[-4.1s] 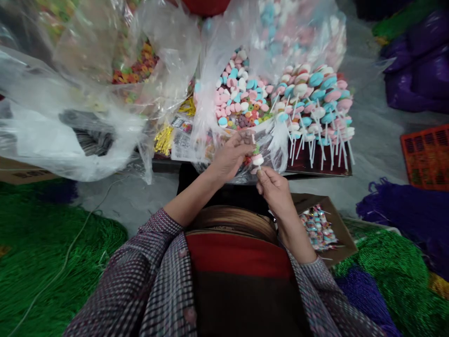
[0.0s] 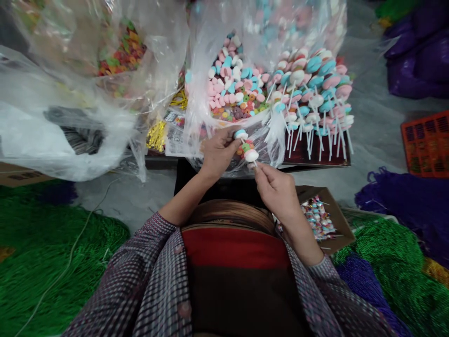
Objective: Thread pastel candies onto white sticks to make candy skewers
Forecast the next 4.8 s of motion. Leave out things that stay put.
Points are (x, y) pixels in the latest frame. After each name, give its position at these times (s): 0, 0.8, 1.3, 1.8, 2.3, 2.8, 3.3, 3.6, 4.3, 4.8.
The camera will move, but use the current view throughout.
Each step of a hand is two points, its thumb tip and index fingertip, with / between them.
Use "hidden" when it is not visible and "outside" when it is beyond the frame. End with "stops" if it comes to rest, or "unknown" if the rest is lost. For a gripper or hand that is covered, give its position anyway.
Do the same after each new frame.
candy skewer on a white stick: (251, 155) (254, 158) (253, 158) (253, 159) (252, 156) (265, 149) (267, 151) (269, 150) (258, 148) (256, 149)
white marshmallow disc: (241, 137) (241, 133) (239, 132) (244, 138) (248, 144) (263, 136) (266, 138) (268, 136) (255, 136) (254, 137)
blue marshmallow disc: (240, 133) (238, 129) (241, 132) (243, 135) (247, 140) (263, 131) (265, 134) (267, 131) (254, 131) (253, 133)
purple gummy candy: hidden hidden hidden hidden hidden hidden hidden (234, 104) (246, 120) (251, 127)
left hand: (240, 137)/(241, 128) (241, 133)/(238, 128) (240, 132)/(237, 130) (243, 138)/(242, 132) (246, 145)/(251, 139) (233, 114)/(237, 112) (232, 118)/(234, 114) (236, 108)/(237, 109) (244, 122)/(246, 119) (255, 118)/(247, 130)
right hand: (254, 168)/(244, 172) (255, 169)/(245, 172) (256, 169)/(245, 172) (254, 170)/(245, 175) (252, 166)/(245, 172) (263, 153)/(257, 164) (265, 156)/(256, 164) (267, 154)/(257, 163) (257, 153)/(253, 165) (253, 155)/(250, 164)

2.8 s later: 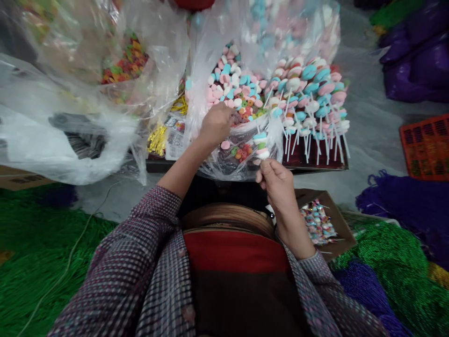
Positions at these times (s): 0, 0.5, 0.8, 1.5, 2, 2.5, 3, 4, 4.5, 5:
candy skewer on a white stick: (263, 154) (265, 155) (267, 154) (256, 152) (255, 154) (262, 151) (265, 150) (260, 119) (251, 122) (253, 125)
white marshmallow disc: (261, 141) (263, 143) (265, 141) (253, 141) (252, 142) (262, 139) (264, 137) (261, 103) (250, 108) hidden
blue marshmallow disc: (260, 137) (263, 139) (265, 136) (252, 136) (251, 139) (262, 135) (264, 133) (262, 98) (249, 103) (254, 105)
purple gummy candy: hidden hidden (233, 110) (245, 125) (249, 133) (261, 129) (263, 126) (262, 89) (247, 95) hidden
pink marshmallow piece: hidden hidden hidden hidden hidden hidden hidden (240, 126) (239, 127) (241, 136)
left hand: (232, 119)/(236, 118) (232, 123)/(233, 119) (235, 114)/(236, 114) (243, 127)/(245, 124) (253, 124)/(246, 135) (227, 106)/(235, 105) (223, 109)/(230, 106) (240, 115)/(238, 123) (242, 122)/(240, 129) (242, 137)/(242, 139)
right hand: (261, 158)/(255, 168) (263, 160)/(254, 169) (265, 158)/(256, 167) (255, 158)/(251, 170) (252, 159)/(249, 168) (262, 154)/(253, 164) (263, 154)/(256, 164) (244, 125)/(244, 129) (242, 131)/(238, 133) (242, 132)/(241, 135)

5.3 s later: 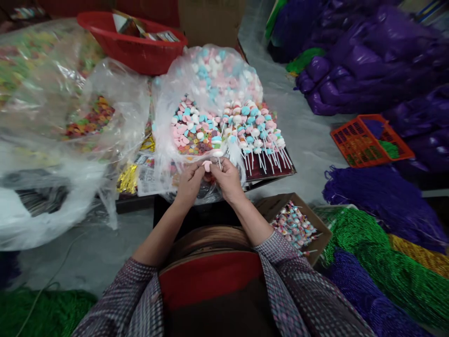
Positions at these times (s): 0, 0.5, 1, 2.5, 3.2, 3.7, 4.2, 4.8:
candy skewer on a white stick: (217, 153) (215, 156) (219, 185) (218, 178) (270, 118) stops
blue marshmallow disc: (216, 139) (211, 142) (212, 173) (212, 168) hidden hidden hidden hidden
pink marshmallow piece: (207, 166) (207, 165) (200, 160) (206, 160) hidden hidden hidden hidden
left hand: (205, 167)/(210, 166) (209, 165)/(210, 163) (199, 159)/(199, 158) (203, 164)/(204, 157) (191, 162)/(190, 156) (193, 164)/(196, 160) (194, 164)/(198, 160) (199, 171)/(202, 165)
right hand: (209, 163)/(209, 162) (209, 163)/(208, 165) (221, 190)/(217, 197) (221, 182)/(220, 194) (277, 123)/(275, 129) (231, 164)/(226, 161) (237, 161)/(230, 160) (229, 163)/(223, 164)

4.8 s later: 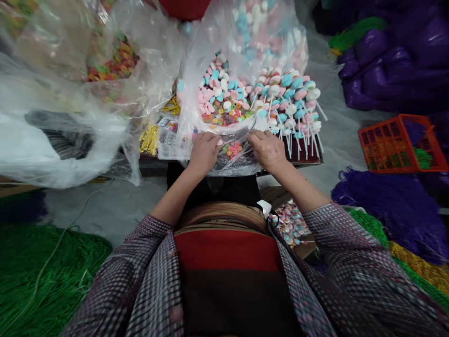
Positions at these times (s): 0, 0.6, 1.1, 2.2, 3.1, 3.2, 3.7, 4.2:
white skewer stick: hidden hidden hidden (233, 134) (241, 146) (241, 148) (240, 157) (245, 144)
pink marshmallow piece: hidden (212, 132) hidden (220, 132) (221, 131) (222, 132) (215, 130) (222, 134)
left hand: (218, 145)/(221, 138) (211, 130)/(212, 130) unknown
right hand: (252, 140)/(245, 140) (221, 106)/(219, 111) (219, 104)/(216, 110) (211, 122)/(223, 141) (219, 129)/(224, 136) (220, 130)/(225, 136) (232, 134)/(232, 141) (276, 112)/(278, 101)

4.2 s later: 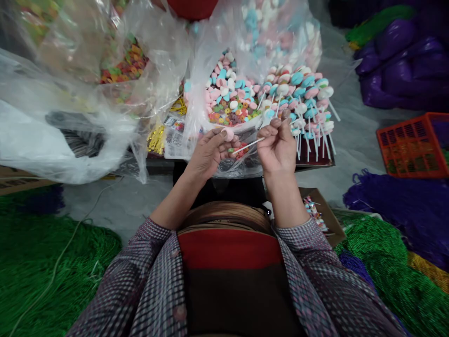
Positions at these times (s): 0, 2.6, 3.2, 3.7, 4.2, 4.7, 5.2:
white skewer stick: (251, 144) (227, 162) (241, 155) (245, 167) (244, 162) (260, 151) (263, 151)
pink marshmallow piece: (228, 134) (226, 126) (228, 131) (232, 138) (234, 141) (259, 140) (263, 142)
left hand: (230, 127)/(226, 133) (228, 125)/(221, 124) (230, 130)/(228, 130) (230, 139)/(231, 132) (232, 142)/(235, 136) (224, 116)/(226, 116) (216, 117)/(214, 120)
right hand: (285, 112)/(287, 100) (221, 168)/(215, 159) (235, 153)/(234, 168) (234, 153)/(228, 162) (233, 151)/(233, 164) (256, 141)/(252, 153) (259, 144)/(254, 153)

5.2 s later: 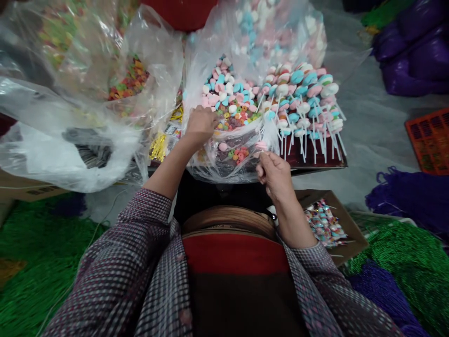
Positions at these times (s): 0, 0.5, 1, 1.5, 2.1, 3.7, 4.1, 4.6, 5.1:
white skewer stick: (262, 155) (260, 155) (243, 150) (245, 152) (245, 148) (259, 141) (251, 143) (230, 146) (252, 136)
pink marshmallow piece: (262, 146) (258, 147) (241, 141) (242, 144) (243, 139) (259, 135) (249, 137) (225, 142) (252, 128)
yellow gummy candy: hidden hidden (231, 124) (232, 126) (242, 133) (260, 129) (247, 131) (221, 139) (252, 122)
orange gummy candy: hidden hidden hidden hidden (230, 128) (261, 124) (246, 127) (218, 136) (252, 118)
white marshmallow disc: hidden hidden hidden hidden hidden hidden (232, 105) (204, 129) (226, 139)
left hand: (217, 121)/(215, 125) (216, 124)/(215, 127) (230, 126)/(231, 130) (232, 126)/(232, 132) (233, 127)/(235, 132) (234, 107)/(230, 111) (232, 110)/(228, 105) (206, 122)/(201, 128) (226, 134)/(222, 137)
right hand: (258, 148)/(254, 157) (255, 150)/(252, 159) (238, 148)/(238, 161) (241, 151)/(236, 160) (244, 146)/(238, 153) (257, 140)/(252, 148) (243, 142)/(244, 151) (224, 146)/(225, 147) (234, 133)/(239, 143)

